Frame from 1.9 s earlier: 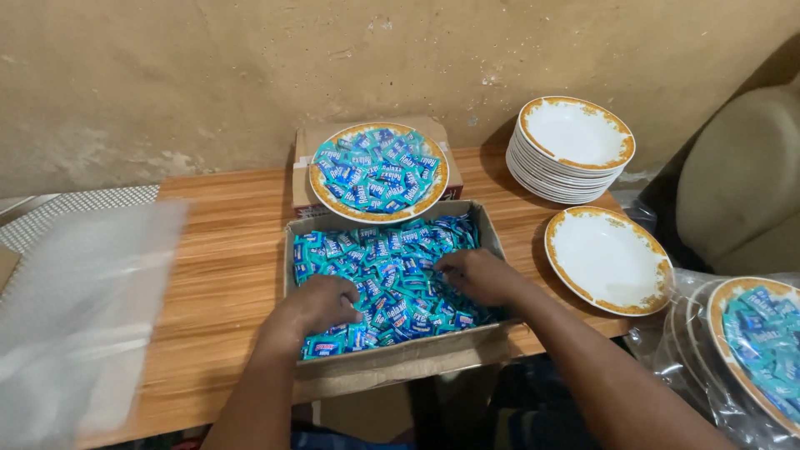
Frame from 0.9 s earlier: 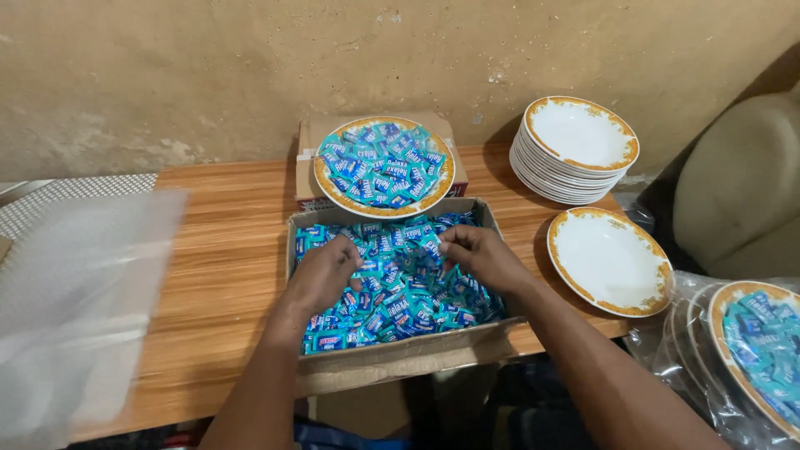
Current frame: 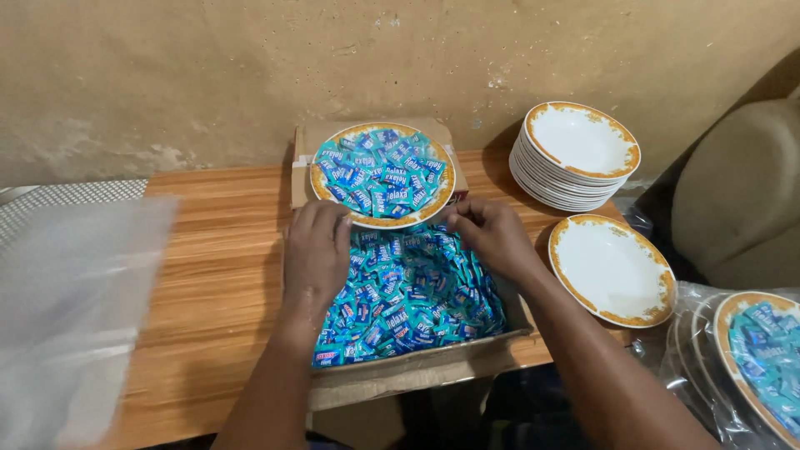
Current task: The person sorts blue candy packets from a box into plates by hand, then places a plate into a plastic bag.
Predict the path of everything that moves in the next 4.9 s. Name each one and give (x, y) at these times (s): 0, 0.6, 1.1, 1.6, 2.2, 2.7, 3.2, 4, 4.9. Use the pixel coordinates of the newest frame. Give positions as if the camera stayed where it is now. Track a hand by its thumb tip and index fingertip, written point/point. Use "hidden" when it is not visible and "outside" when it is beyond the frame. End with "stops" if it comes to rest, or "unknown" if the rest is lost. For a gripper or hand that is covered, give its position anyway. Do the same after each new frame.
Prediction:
blue candy packet: hidden (396, 311) (387, 295) (384, 252) hidden hidden hidden hidden hidden
blue candy packet: hidden hidden (433, 277) (445, 238) hidden hidden hidden hidden hidden
left hand: (349, 219)/(348, 215) (393, 324)/(389, 306) (382, 299)/(386, 293) (372, 256)/(375, 248) (330, 202)/(335, 193) (316, 211)/(298, 185) (323, 216)/(308, 185) (328, 229)/(334, 231) (362, 225)/(327, 202)
right hand: (452, 219)/(446, 216) (432, 310)/(410, 285) (442, 271)/(435, 262) (456, 239)/(457, 221) (457, 206)/(453, 192) (436, 196)/(446, 181) (435, 208)/(435, 192) (435, 221)/(442, 203) (461, 190)/(458, 191)

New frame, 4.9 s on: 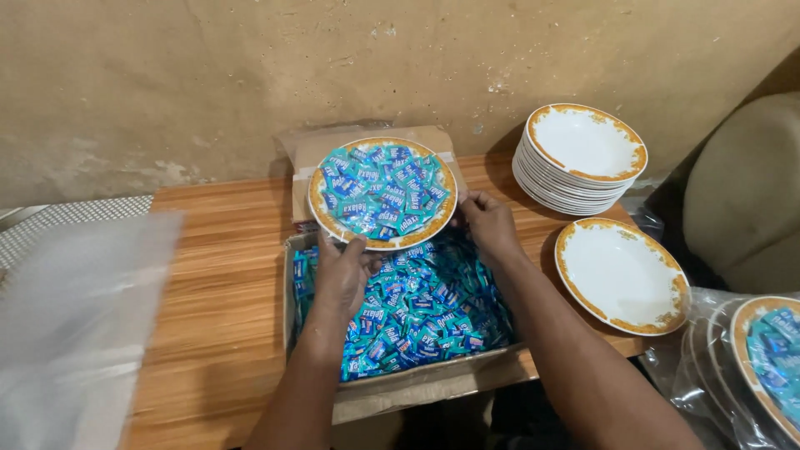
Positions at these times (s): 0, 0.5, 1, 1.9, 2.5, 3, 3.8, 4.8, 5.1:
gold-rimmed plate of blue candies: (382, 193) (382, 191) (385, 195) (395, 190) (399, 186) (397, 178) (395, 179) (400, 210) (398, 206)
clear plastic bag: (379, 191) (383, 187) (384, 194) (393, 205) (404, 220) (408, 226) (409, 232) (400, 212) (397, 208)
left hand: (361, 236)/(327, 214) (365, 235)/(319, 215) (345, 237)/(334, 224) (356, 293)/(358, 294) (366, 266)/(367, 274) (360, 264)/(360, 266) (351, 256)/(354, 262) (344, 256)/(351, 261) (351, 256)/(355, 266)
right hand: (462, 197)/(458, 199) (456, 237)/(456, 253) (428, 232)/(437, 217) (426, 222)/(473, 198) (433, 221)/(473, 204) (418, 248)/(435, 217) (479, 247)/(479, 263) (478, 251)/(468, 244) (466, 216)/(463, 221)

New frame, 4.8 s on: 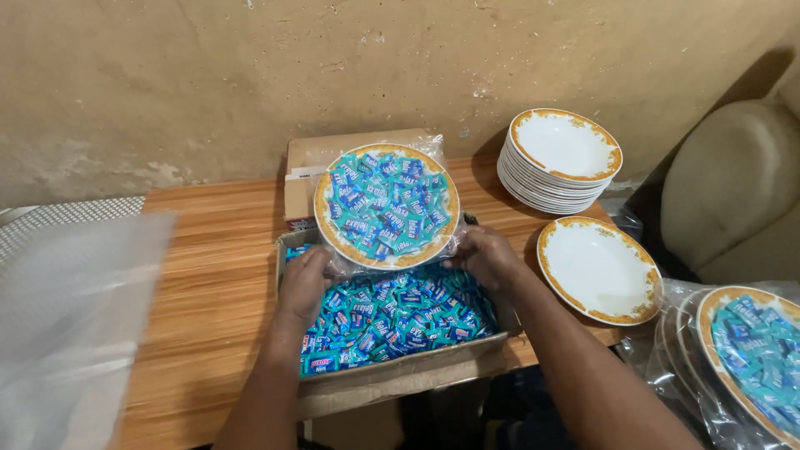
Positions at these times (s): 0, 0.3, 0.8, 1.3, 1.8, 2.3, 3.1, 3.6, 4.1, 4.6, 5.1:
gold-rimmed plate of blue candies: (386, 206) (385, 203) (385, 207) (376, 223) (392, 223) (516, 233) outside (758, 348) stops
clear plastic bag: (388, 210) (385, 206) (384, 210) (376, 223) (389, 223) (507, 235) (795, 372) (748, 348) stops
empty white gold-rimmed plate: (600, 271) (600, 271) (600, 271) (600, 271) (600, 271) (600, 271) (600, 271) (600, 271) (544, 253) (526, 242) (495, 215)
left hand: (332, 250)/(339, 255) (339, 249)/(343, 259) (326, 252)/(324, 255) (308, 235)/(320, 227) (320, 238)/(325, 245) (428, 236)/(432, 240) (729, 351)/(711, 342) (646, 308)/(637, 302) (512, 274)/(502, 272) (501, 259)/(472, 251) (447, 254)/(415, 217)
right hand: (460, 246)/(451, 239) (448, 211)/(446, 217) (442, 230)/(451, 194) (442, 250)/(430, 232) (455, 225)/(459, 198) (607, 240)/(611, 204) outside outside (561, 208)/(573, 201) (547, 210)/(558, 214) (553, 200)/(546, 181)

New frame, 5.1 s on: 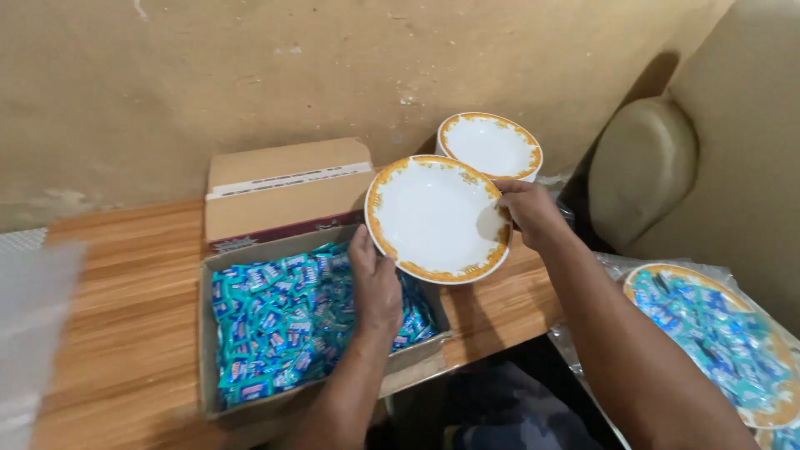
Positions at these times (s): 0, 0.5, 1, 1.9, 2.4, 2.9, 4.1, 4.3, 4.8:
empty white gold-rimmed plate: (438, 219) (341, 200) (333, 195) (342, 201) stops
clear plastic bag: hidden hidden hidden (67, 342) (43, 354) (104, 340) (355, 211) (353, 223) (356, 215)
left hand: (392, 259)/(362, 224) (289, 231)/(270, 213) (280, 230)/(270, 216) (143, 393)/(106, 384) (91, 375)/(94, 388) (174, 299)/(167, 290) (323, 292)/(294, 253) (352, 302)/(314, 255) (305, 277)/(295, 249)
right hand: (500, 203)/(494, 185) (408, 207)/(405, 177) (400, 207)/(403, 188) (187, 373)/(181, 372) (158, 398)/(157, 395) (213, 313)/(211, 310) (428, 236)/(430, 244) (423, 233)/(428, 257) (419, 220)/(432, 250)

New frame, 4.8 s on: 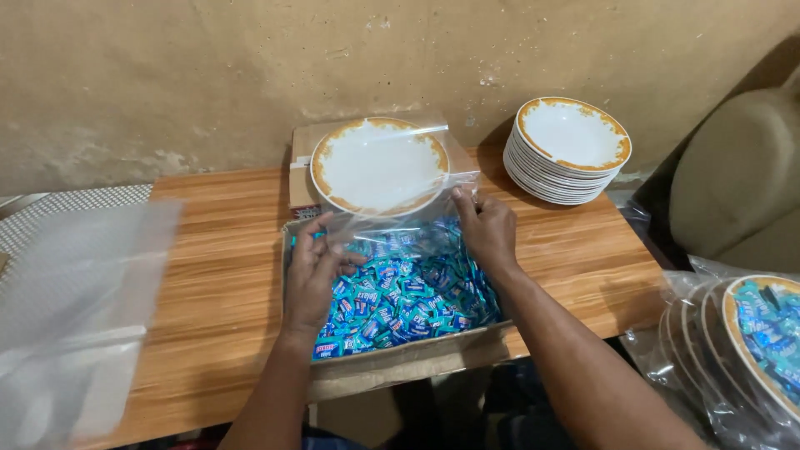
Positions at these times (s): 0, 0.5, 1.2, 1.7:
empty white gold-rimmed plate: (380, 166) (380, 166) (379, 165) (433, 165)
clear plastic bag: (391, 184) (382, 182) (347, 173) (331, 170)
left hand: (339, 244)/(329, 215) (357, 256)/(339, 214) (268, 226)/(289, 223) (288, 225)/(296, 210)
right hand: (456, 192)/(467, 224) (436, 192)/(443, 225) (439, 188)/(433, 199) (488, 183)/(485, 176)

